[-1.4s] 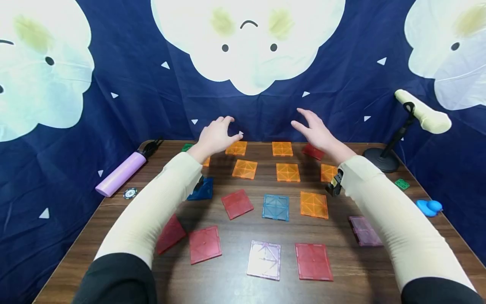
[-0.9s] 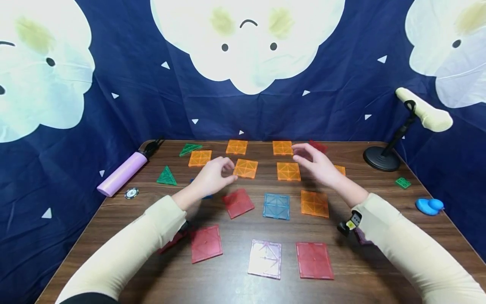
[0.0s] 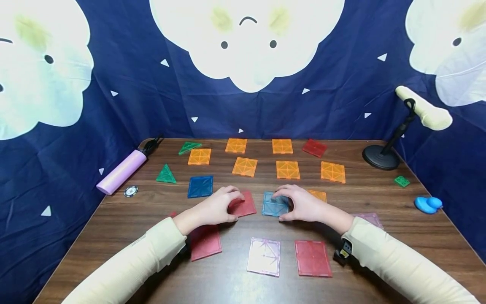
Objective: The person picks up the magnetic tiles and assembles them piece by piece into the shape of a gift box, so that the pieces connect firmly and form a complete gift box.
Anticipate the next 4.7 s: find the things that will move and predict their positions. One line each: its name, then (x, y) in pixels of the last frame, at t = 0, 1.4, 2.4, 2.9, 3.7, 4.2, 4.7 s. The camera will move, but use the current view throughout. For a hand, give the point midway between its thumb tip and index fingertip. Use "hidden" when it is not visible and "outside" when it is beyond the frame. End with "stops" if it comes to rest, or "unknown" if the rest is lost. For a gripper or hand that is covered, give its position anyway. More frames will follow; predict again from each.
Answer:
red square magnetic tile: (242, 203) (250, 207) stops
orange square magnetic tile: (288, 170) (287, 170) (275, 179) (273, 184) stops
left hand: (235, 210) (246, 213) (247, 213) (247, 212) (244, 195) (243, 171) (243, 176)
right hand: (269, 209) (277, 174) (267, 183) (265, 188) (267, 202) (266, 208) (267, 208)

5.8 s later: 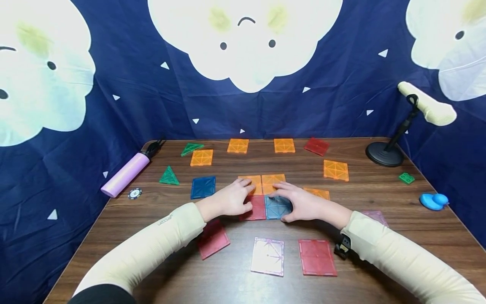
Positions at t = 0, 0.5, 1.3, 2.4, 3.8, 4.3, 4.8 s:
orange square magnetic tile: (318, 194) (318, 194) (316, 200) (298, 183) stops
red square magnetic tile: (317, 258) (317, 258) (317, 258) (317, 258) (317, 231) (305, 206) (303, 207)
left hand: (248, 196) (249, 197) (264, 207) stops
right hand: (269, 208) (269, 208) (311, 206) (293, 189) (308, 237) (296, 211) (289, 207)

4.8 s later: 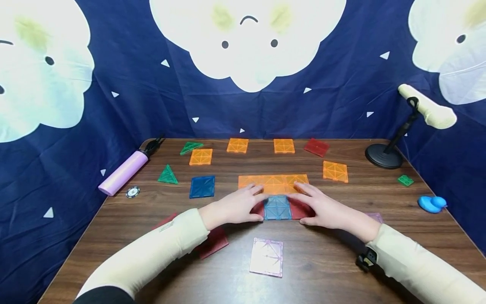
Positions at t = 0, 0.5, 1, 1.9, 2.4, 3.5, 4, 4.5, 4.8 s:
red square magnetic tile: (213, 242) (213, 237) (216, 217) (226, 208) (228, 208) (228, 208) hidden hidden hidden
dark blue square magnetic tile: (202, 187) (202, 187) (202, 187) (202, 187) (210, 182) (227, 184) stops
left hand: (260, 208) (213, 238) (212, 222) (216, 200) (207, 189) (232, 200) (240, 208) stops
right hand: (289, 208) (283, 209) (284, 209) (284, 209) (284, 209) (284, 208) (280, 168) (278, 153) (273, 159)

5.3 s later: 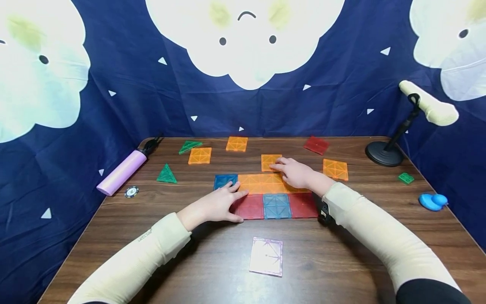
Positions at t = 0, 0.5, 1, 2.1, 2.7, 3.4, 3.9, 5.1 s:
orange square magnetic tile: (237, 144) (237, 144) (237, 144) (242, 156) (248, 164) stops
purple square magnetic tile: (267, 256) (267, 256) (267, 256) (267, 256) (267, 256) (267, 256) (267, 256) (280, 234)
left hand: (240, 207) (240, 207) (239, 208) (240, 208) (240, 208) (239, 207) (248, 229) (273, 241)
right hand: (270, 171) (268, 172) (249, 154) (236, 158) (241, 166) (255, 175) (285, 196) (290, 205)

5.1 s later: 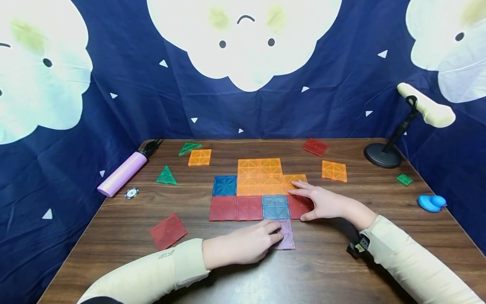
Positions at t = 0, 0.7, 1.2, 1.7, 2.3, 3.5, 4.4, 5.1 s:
orange square magnetic tile: (295, 183) (295, 183) (295, 183) (295, 183) (295, 183) (296, 183) (292, 178) (287, 177)
red square magnetic tile: (301, 207) (301, 207) (301, 207) (301, 207) (301, 207) (303, 206) (297, 202) (292, 200)
purple square magnetic tile: (279, 235) (278, 234) (278, 234) (278, 234) (278, 234) (281, 234) (283, 222) (281, 215)
red square magnetic tile: (169, 231) (169, 234) (192, 236) (212, 244) (248, 240) (255, 235) hidden hidden
left hand: (273, 241) (181, 218) (192, 223) (210, 251) (248, 248) (265, 234) (269, 226) (268, 218)

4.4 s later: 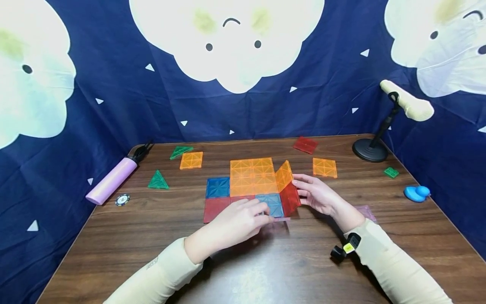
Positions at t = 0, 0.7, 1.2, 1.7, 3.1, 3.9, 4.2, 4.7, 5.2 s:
red square magnetic tile: (242, 199) (242, 199) (242, 199) (242, 199) (242, 199) (240, 197) (237, 192) stops
light blue square magnetic tile: (270, 204) (270, 204) (270, 204) (270, 204) (270, 204) (264, 204) (253, 205) (241, 207) (242, 206)
orange square magnetic tile: (265, 183) (265, 183) (265, 183) (265, 183) (265, 183) (271, 188) (270, 191) (267, 198) (267, 199)
orange square magnetic tile: (242, 186) (242, 186) (242, 186) (242, 186) (242, 186) (247, 182) (252, 180) (260, 182) (261, 182)
orange square magnetic tile: (283, 176) (279, 175) (279, 175) (279, 174) (279, 175) (285, 182) (284, 197) (274, 213) (274, 213)
red square magnetic tile: (289, 198) (284, 197) (284, 197) (284, 197) (284, 197) (280, 207) (264, 216) (244, 220) (244, 220)
red square magnetic tile: (216, 209) (216, 209) (216, 209) (216, 209) (228, 200) (227, 188) (228, 179) (234, 174) (234, 173)
dark blue square magnetic tile: (218, 187) (218, 187) (218, 187) (217, 187) (228, 175) (236, 167) (246, 165) (259, 168) (258, 168)
orange square magnetic tile: (262, 165) (262, 165) (262, 165) (262, 165) (262, 165) (277, 171) (285, 178) (292, 192) (294, 198)
orange square magnetic tile: (241, 168) (241, 168) (241, 168) (241, 168) (241, 168) (255, 165) (268, 167) (283, 177) (283, 178)
purple square magnetic tile: (276, 220) (275, 213) (273, 213) (273, 213) (273, 213) (261, 217) (242, 215) (227, 209) (227, 209)
red square magnetic tile: hidden hidden (243, 215) (243, 215) (243, 215) (234, 208) (225, 198) (224, 185) (223, 185)
left hand: (263, 224) (262, 217) (215, 189) (198, 189) (220, 194) (216, 193) (212, 181) (213, 169) (216, 189)
right hand: (285, 180) (276, 180) (277, 181) (276, 182) (278, 166) (282, 172) (287, 187) (286, 199) (297, 177)

